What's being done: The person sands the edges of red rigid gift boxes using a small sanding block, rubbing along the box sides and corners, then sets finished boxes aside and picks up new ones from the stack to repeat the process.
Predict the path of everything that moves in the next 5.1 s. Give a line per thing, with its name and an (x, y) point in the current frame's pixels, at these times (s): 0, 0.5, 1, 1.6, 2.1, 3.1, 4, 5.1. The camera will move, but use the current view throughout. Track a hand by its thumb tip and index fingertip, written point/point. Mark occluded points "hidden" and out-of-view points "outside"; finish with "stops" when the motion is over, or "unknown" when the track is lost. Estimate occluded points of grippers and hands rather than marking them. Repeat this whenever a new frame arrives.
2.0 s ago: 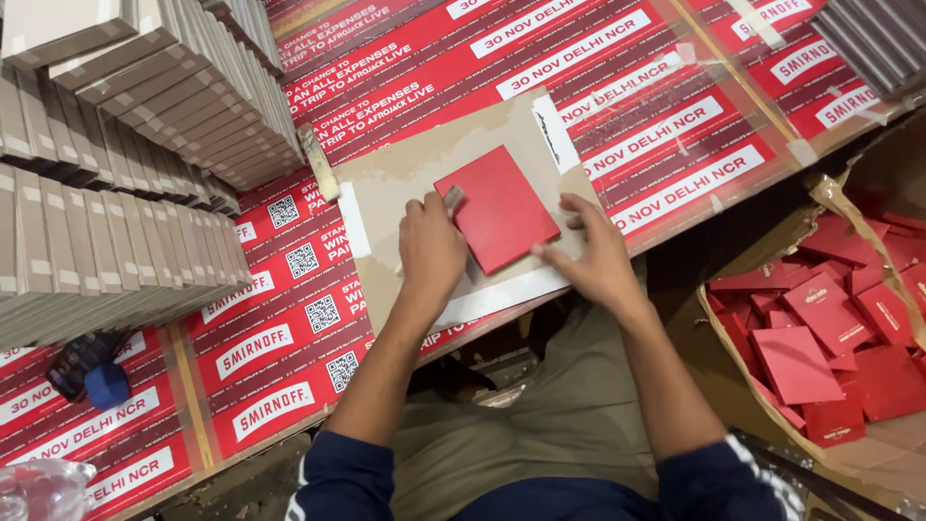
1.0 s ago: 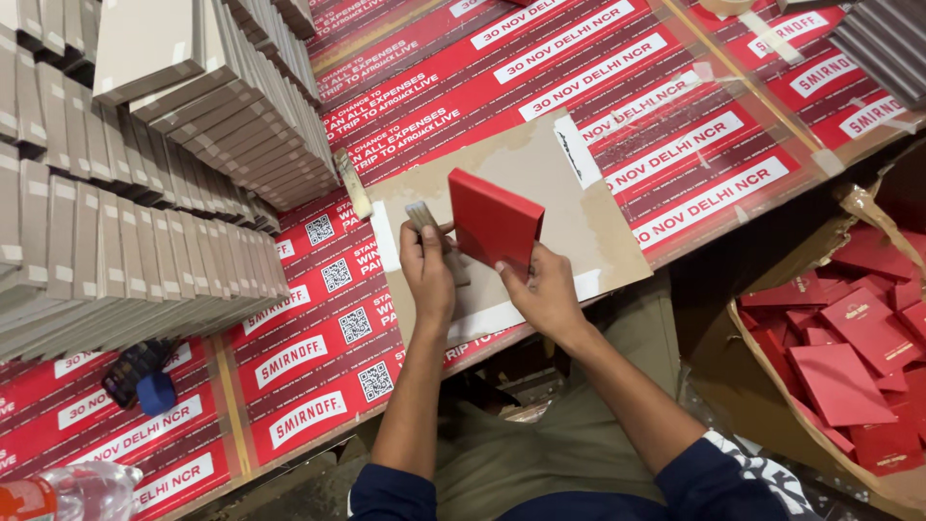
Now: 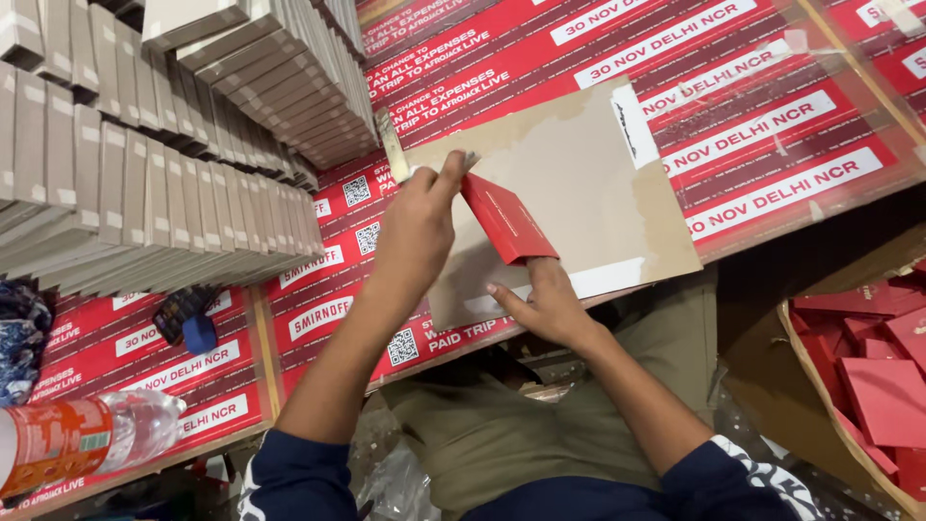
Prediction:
red gift box with gold lettering: (508, 219) (505, 212) (506, 214) (505, 205) (539, 225) (529, 237) (535, 245) (537, 254)
narrow grey sanding block: (460, 165) (506, 228) (452, 160) (523, 243) (424, 250) (463, 265) (468, 257) (466, 266)
left hand: (446, 193)/(463, 152) (488, 255)/(508, 217) (439, 184)/(455, 138) (506, 280)/(528, 224) (438, 231)/(438, 223) (475, 249)/(478, 230) (473, 268)/(471, 241) (471, 272)/(464, 254)
right hand: (495, 291)/(514, 254) (502, 292)/(511, 258) (498, 288)/(518, 244) (503, 290)/(515, 266) (517, 292)/(531, 270) (506, 305)/(519, 257) (517, 292)/(524, 259) (514, 306)/(522, 270)

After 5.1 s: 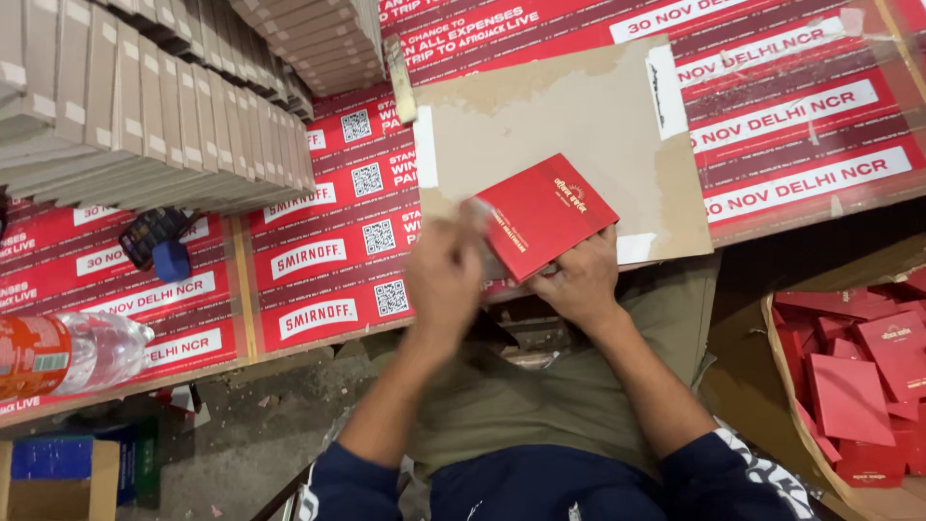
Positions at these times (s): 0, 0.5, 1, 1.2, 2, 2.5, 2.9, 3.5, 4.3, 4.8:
red gift box with gold lettering: (546, 217) (520, 247) (502, 207) (505, 195) (518, 179) (520, 171) (514, 170) (526, 161) (535, 196) (520, 161)
narrow grey sanding block: (472, 220) (469, 233) (479, 229) (485, 233) (418, 142) (520, 195) (523, 184) (489, 218) (451, 149) (500, 233)
left hand: (477, 227)/(472, 208) (488, 224)/(467, 205) (511, 242)/(480, 200) (514, 235)/(471, 191) (441, 165)/(437, 109) (501, 221)/(521, 184) (502, 204)/(521, 181) (535, 251)/(553, 214) (458, 151)/(462, 152) (503, 195)/(501, 192)
right hand: (515, 268)/(527, 233) (516, 299)/(527, 275) (538, 260)/(555, 238) (548, 243)/(578, 197) (538, 234)/(574, 199) (538, 233)/(570, 199) (534, 226)/(563, 193) (529, 234)/(566, 195) (568, 207)/(585, 173) (530, 212)/(529, 158)

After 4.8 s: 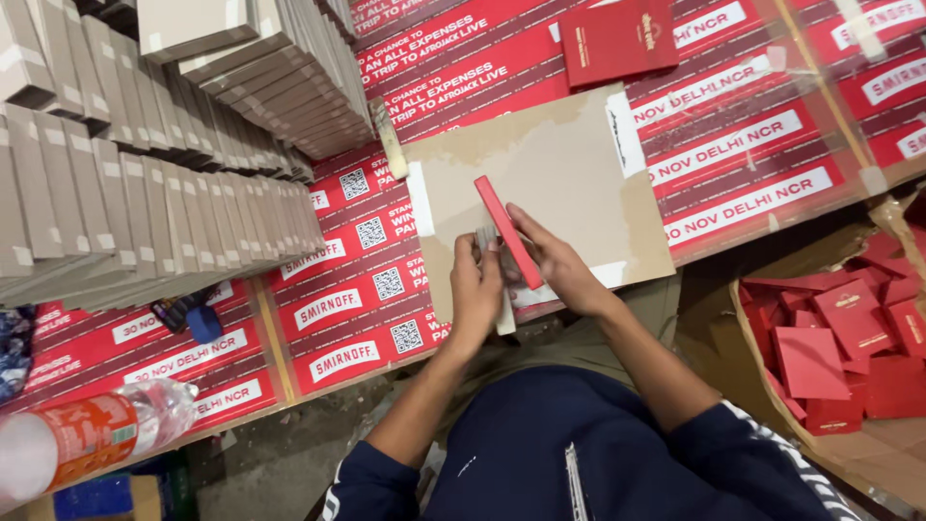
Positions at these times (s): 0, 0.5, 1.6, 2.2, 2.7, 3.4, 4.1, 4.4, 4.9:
red gift box with gold lettering: (508, 232) (513, 240) (509, 236) (749, 237) outside hidden hidden hidden hidden
red gift box with gold lettering: (618, 39) (618, 39) (618, 39) (618, 39) (618, 39) (586, 2) (545, 229) (563, 212) (560, 207)
narrow grey sanding block: (495, 275) (471, 190) (488, 200) (519, 265) (517, 253) (517, 254) (520, 242) (511, 182) (518, 303)
left hand: (494, 243)/(492, 238) (462, 219)/(478, 181) (488, 237)/(496, 188) (510, 285)/(529, 253) (502, 266)/(514, 238) (503, 270)/(512, 236) (508, 264)/(512, 229) (497, 204)/(509, 180) (534, 310)/(554, 288)
right hand: (520, 259)/(513, 209) (518, 269)/(521, 232) (517, 270)/(518, 231) (758, 270)/(827, 265) (669, 168)/(671, 166) (613, 16)/(640, 15) (556, 218)/(556, 203) (572, 193)/(569, 188) (571, 192)/(570, 187)

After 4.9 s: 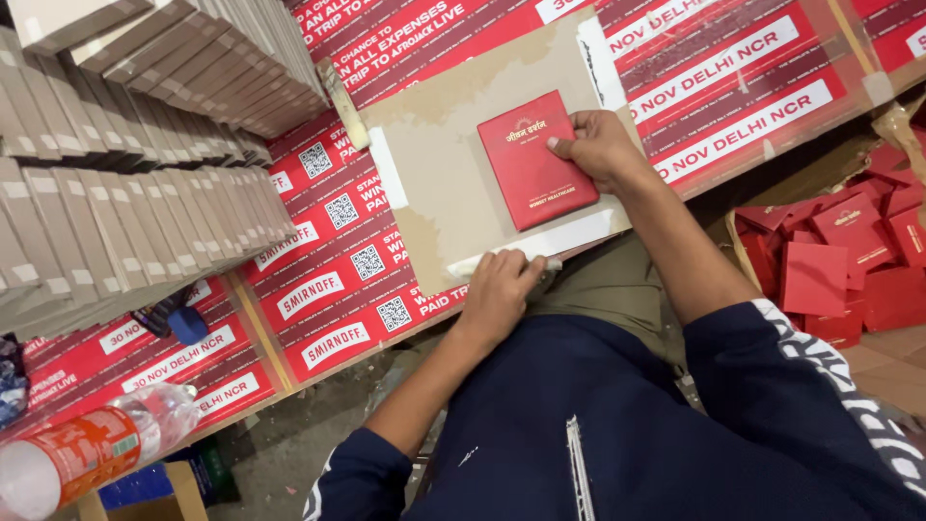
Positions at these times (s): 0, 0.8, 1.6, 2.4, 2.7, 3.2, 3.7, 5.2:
red gift box with gold lettering: (537, 161) (508, 181) (507, 176) (508, 139) (506, 135) (509, 152) (506, 157) (488, 167)
narrow grey sanding block: (503, 268) (536, 119) (516, 181) (459, 173) (530, 202) (435, 139) (506, 183) (499, 233)
left hand: (521, 273)/(539, 247) (535, 144)/(525, 112) (537, 190)/(546, 168) (457, 196)/(453, 171) (518, 228)/(520, 196) (428, 161)/(435, 133) (512, 191)/(526, 176) (487, 260)/(502, 223)
right hand: (550, 139)/(549, 134) (542, 179)/(526, 158) (615, 100)/(524, 141) (535, 139)/(531, 128) (537, 134)/(531, 123) (535, 143)/(527, 129) (565, 113)/(525, 132) (520, 209)/(514, 193)

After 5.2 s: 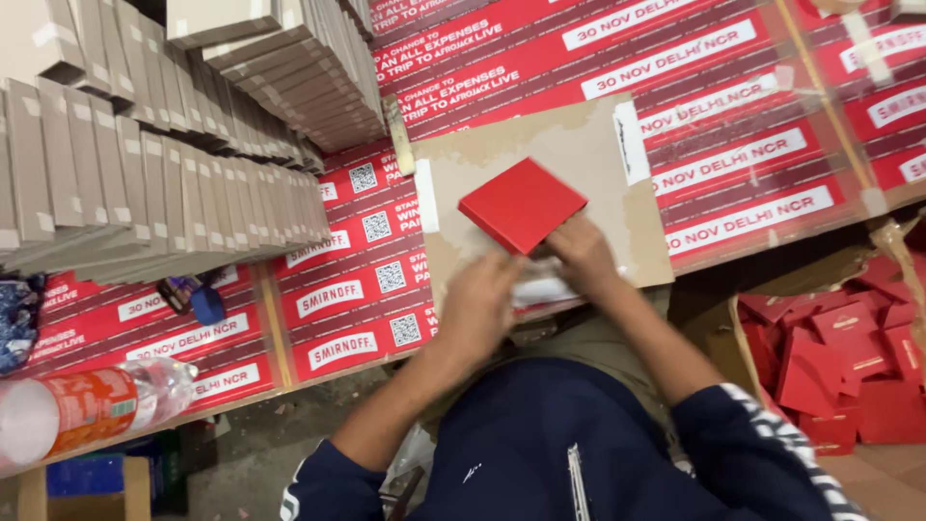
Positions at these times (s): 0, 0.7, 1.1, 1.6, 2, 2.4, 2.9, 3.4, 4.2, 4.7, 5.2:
red gift box with gold lettering: (522, 205) (538, 213) (541, 203) (539, 198) (500, 228) (482, 233) (484, 234) (484, 226) (524, 233) (525, 231) (521, 219)
narrow grey sanding block: (521, 266) (516, 178) (482, 250) (515, 258) (492, 195) (526, 264) (538, 259) (480, 259) (501, 189) (511, 282) (525, 267)
left hand: (506, 290)/(526, 258) (518, 188)/(531, 181) (472, 255)/(483, 237) (508, 275)/(516, 253) (482, 221)/(486, 194) (543, 256)/(547, 238) (543, 251)/(551, 235) (489, 280)/(504, 262) (495, 202)/(510, 185) (524, 300)/(534, 286) (526, 291)/(529, 262)
right hand: (541, 252)/(538, 237) (562, 289)/(553, 237) (540, 282)/(545, 233) (522, 284)/(536, 227) (485, 323)/(495, 254) (489, 321)/(488, 277) (484, 318)/(486, 266) (487, 324)/(495, 276) (556, 224)/(538, 225) (593, 192)/(543, 225) (548, 224)/(540, 221)

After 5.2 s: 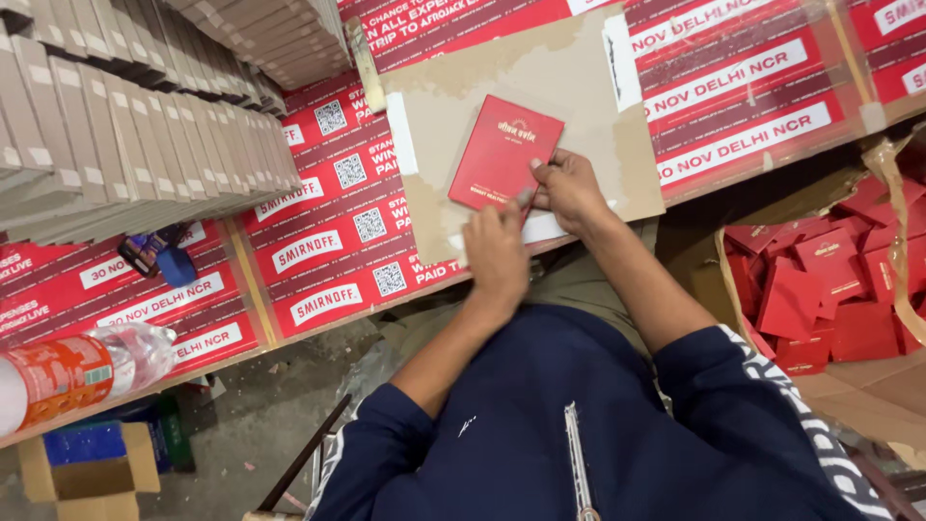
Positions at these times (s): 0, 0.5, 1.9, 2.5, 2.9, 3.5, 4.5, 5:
red gift box with gold lettering: (505, 156) (505, 171) (517, 151) (511, 158) (503, 124) (494, 123) (501, 159) (503, 157)
narrow grey sanding block: (511, 207) (528, 122) (462, 159) (489, 100) (507, 98) (447, 57) (535, 166) (474, 129)
left hand: (513, 232)/(516, 201) (516, 141)/(529, 118) (451, 197)/(462, 150) (463, 135)/(487, 86) (487, 140)/(515, 93) (438, 83)/(450, 53) (550, 186)/(537, 142) (474, 143)/(478, 118)
right hand: (534, 160)/(525, 157) (590, 117)/(520, 157) (554, 159)/(547, 160) (546, 169)/(533, 165) (542, 154)/(531, 153) (537, 153)/(525, 150) (529, 207)/(525, 189) (521, 193)/(518, 158)

